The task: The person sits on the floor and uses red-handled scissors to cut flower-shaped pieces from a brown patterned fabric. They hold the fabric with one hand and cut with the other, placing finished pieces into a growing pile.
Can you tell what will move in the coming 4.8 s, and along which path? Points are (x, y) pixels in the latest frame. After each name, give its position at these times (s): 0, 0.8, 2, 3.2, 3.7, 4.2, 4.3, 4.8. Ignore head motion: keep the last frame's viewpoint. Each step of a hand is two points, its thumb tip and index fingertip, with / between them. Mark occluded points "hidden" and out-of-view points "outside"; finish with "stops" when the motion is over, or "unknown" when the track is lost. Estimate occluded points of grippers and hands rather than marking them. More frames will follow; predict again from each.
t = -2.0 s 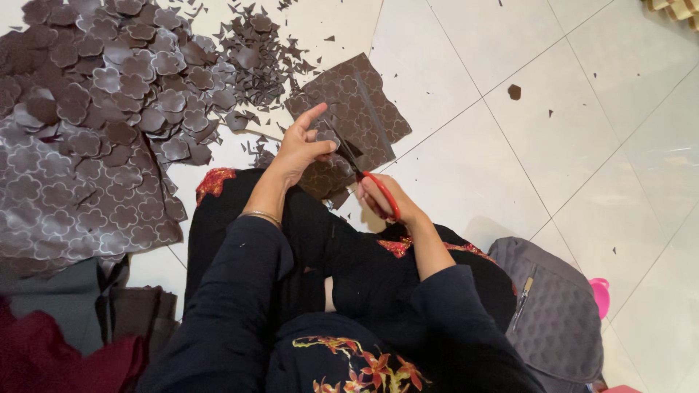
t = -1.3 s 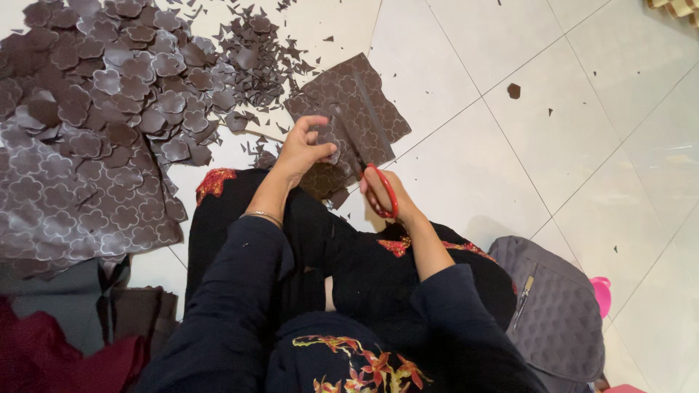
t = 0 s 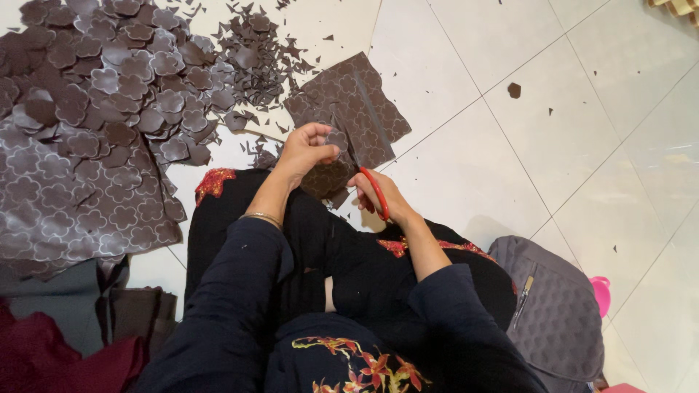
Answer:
red-handled scissors: (359, 171) (360, 163) (366, 155) (378, 149) (383, 160) (560, 193) (541, 215) (523, 228)
small brown fabric flower piece: (335, 141) (335, 134) (338, 124) (319, 114) (189, 93) hidden hidden hidden
left hand: (341, 145)/(339, 126) (342, 137)/(343, 119) (349, 128)/(339, 88) (320, 107)/(317, 92) (190, 85)/(157, 87) (153, 212)/(128, 191) (138, 225)/(123, 210) (153, 189)/(163, 184)
right hand: (355, 174)/(349, 186) (361, 158)/(359, 183) (363, 156)/(358, 176) (367, 151)/(370, 171) (371, 161)/(380, 173) (542, 204)/(570, 194) (529, 221)/(553, 214) (514, 228)/(538, 228)

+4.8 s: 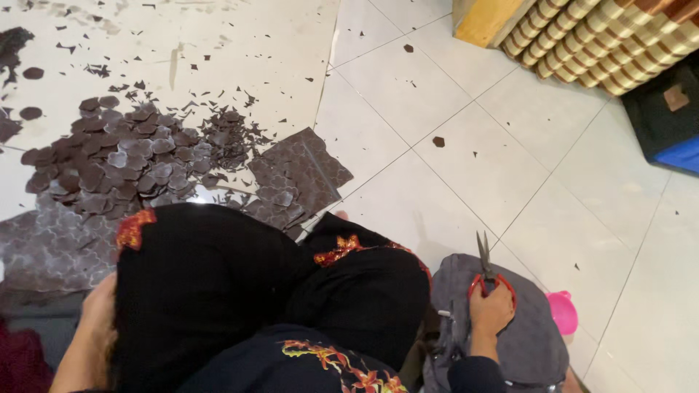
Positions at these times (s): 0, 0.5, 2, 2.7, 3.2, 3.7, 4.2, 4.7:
red-handled scissors: (487, 275) (475, 290) (483, 290) (419, 304) (409, 288) (388, 281) (423, 296) (381, 288)
brown patterned fabric strip: (273, 207) (273, 207) (273, 207) (274, 167) (283, 161) (330, 276) (343, 266) (315, 236)
left hand: (124, 264)/(136, 261) (170, 216)/(176, 200) (213, 245)/(210, 250) (295, 192)/(289, 170) (315, 162)/(308, 166) (349, 270)/(335, 254) (336, 260)/(342, 244) (344, 282)/(356, 256)
right hand: (479, 277)/(501, 273) (465, 290)/(489, 288) (472, 290)/(494, 288) (409, 321)/(418, 307) (394, 301)/(398, 294) (366, 297)/(375, 283) (403, 301)/(421, 300) (367, 301)/(374, 292)

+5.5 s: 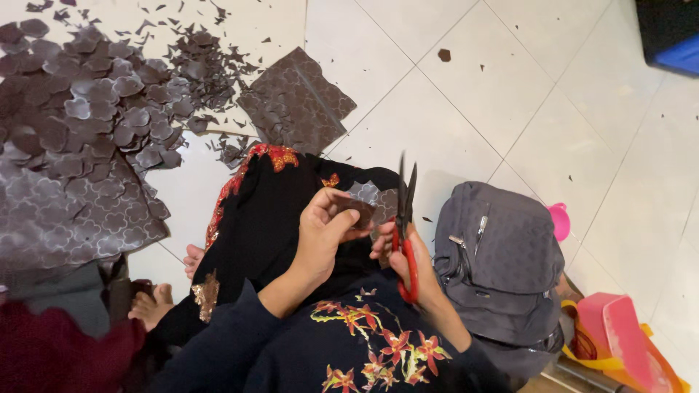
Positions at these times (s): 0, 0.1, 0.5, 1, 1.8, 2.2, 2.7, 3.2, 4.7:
red-handled scissors: (402, 231) (399, 232) (387, 242) (384, 241) (387, 246) (387, 246) (387, 243) (388, 244) (390, 250)
left hand: (355, 213)/(350, 204) (356, 212)/(351, 203) (364, 212)/(353, 203) (365, 214)/(357, 203) (367, 218)/(364, 203) (364, 218)/(362, 206) (368, 223)/(366, 211) (370, 223)/(371, 221) (363, 222)/(356, 228)
right hand: (391, 253)/(383, 230) (395, 258)/(379, 232) (387, 274)/(367, 244) (392, 277)/(366, 250) (402, 281)/(380, 270) (400, 278)/(383, 273) (400, 280)/(372, 254) (404, 283)/(378, 262) (407, 290)/(379, 264)

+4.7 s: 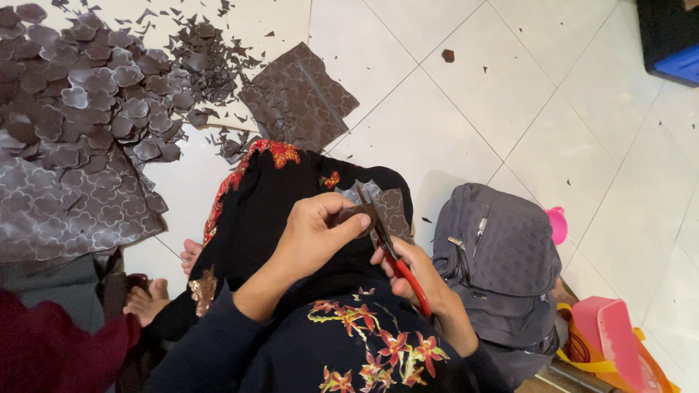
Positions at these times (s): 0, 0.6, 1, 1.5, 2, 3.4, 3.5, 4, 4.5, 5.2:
small brown fabric flower piece: (356, 215) (354, 217) (353, 217) (359, 206) (362, 204) (361, 200) (360, 202) (365, 205) (366, 205) (353, 205)
left hand: (363, 220)/(355, 226) (364, 222)/(353, 224) (365, 221)/(353, 224) (367, 215)/(361, 213) (371, 211)/(368, 205) (363, 210)/(370, 199) (361, 208)/(369, 194) (355, 211)/(357, 177) (357, 210)/(360, 179) (358, 207)/(362, 189)
right hand: (406, 289)/(377, 262) (418, 291)/(381, 273) (421, 291)/(384, 275) (409, 290)/(384, 272) (409, 285)/(383, 270) (408, 279)/(382, 267) (408, 276)/(381, 260) (409, 277)/(377, 259) (413, 280)/(383, 268) (409, 279)/(377, 257)

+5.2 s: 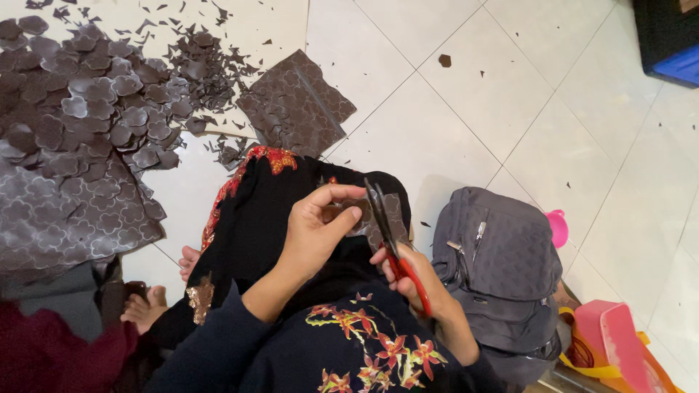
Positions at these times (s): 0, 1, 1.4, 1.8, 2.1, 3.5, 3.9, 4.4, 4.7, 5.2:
red-handled scissors: (391, 247) (390, 254) (388, 254) (392, 249) (397, 253) (403, 250) (396, 254) (393, 256) (400, 249) (418, 238)
left hand: (357, 212)/(361, 195) (361, 215)/(352, 180) (363, 215)/(355, 182) (356, 215)/(351, 180) (356, 216)/(349, 173) (353, 213)/(360, 204) (359, 221)/(357, 188) (360, 223)/(358, 189) (352, 217)/(350, 187) (76, 147)/(21, 149)
right hand: (409, 284)/(377, 262) (414, 292)/(384, 277) (412, 294)/(383, 280) (410, 286)/(382, 270) (417, 288)/(387, 270) (423, 287)/(389, 269) (412, 293)/(385, 270) (416, 293)/(390, 279) (418, 282)/(392, 273) (427, 261)/(405, 257)

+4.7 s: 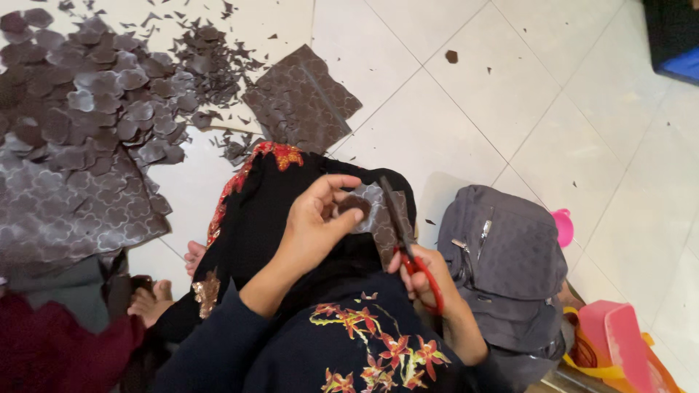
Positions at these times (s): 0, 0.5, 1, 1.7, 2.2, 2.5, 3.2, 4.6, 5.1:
red-handled scissors: (405, 247) (423, 235) (418, 238) (410, 242) (408, 254) (417, 258) (409, 261) stops
brown patterned fabric strip: (386, 218) (386, 218) (385, 223) (367, 178) (368, 185) (377, 170) (401, 189) (399, 197) (402, 202)
left hand: (358, 213)/(356, 184) (83, 140)/(29, 142) (365, 222)/(358, 174) (341, 218)/(342, 176) (346, 217)/(361, 191) (334, 200)/(344, 177) (362, 216)/(370, 189) (377, 226)/(372, 193) (383, 233)/(378, 199)
right hand: (423, 280)/(396, 271) (432, 259)/(410, 255) (418, 259)/(405, 254) (420, 269)/(395, 262) (417, 287)/(393, 268) (433, 293)/(402, 270) (425, 295)/(390, 270) (420, 288)/(387, 277) (421, 288)/(385, 276)

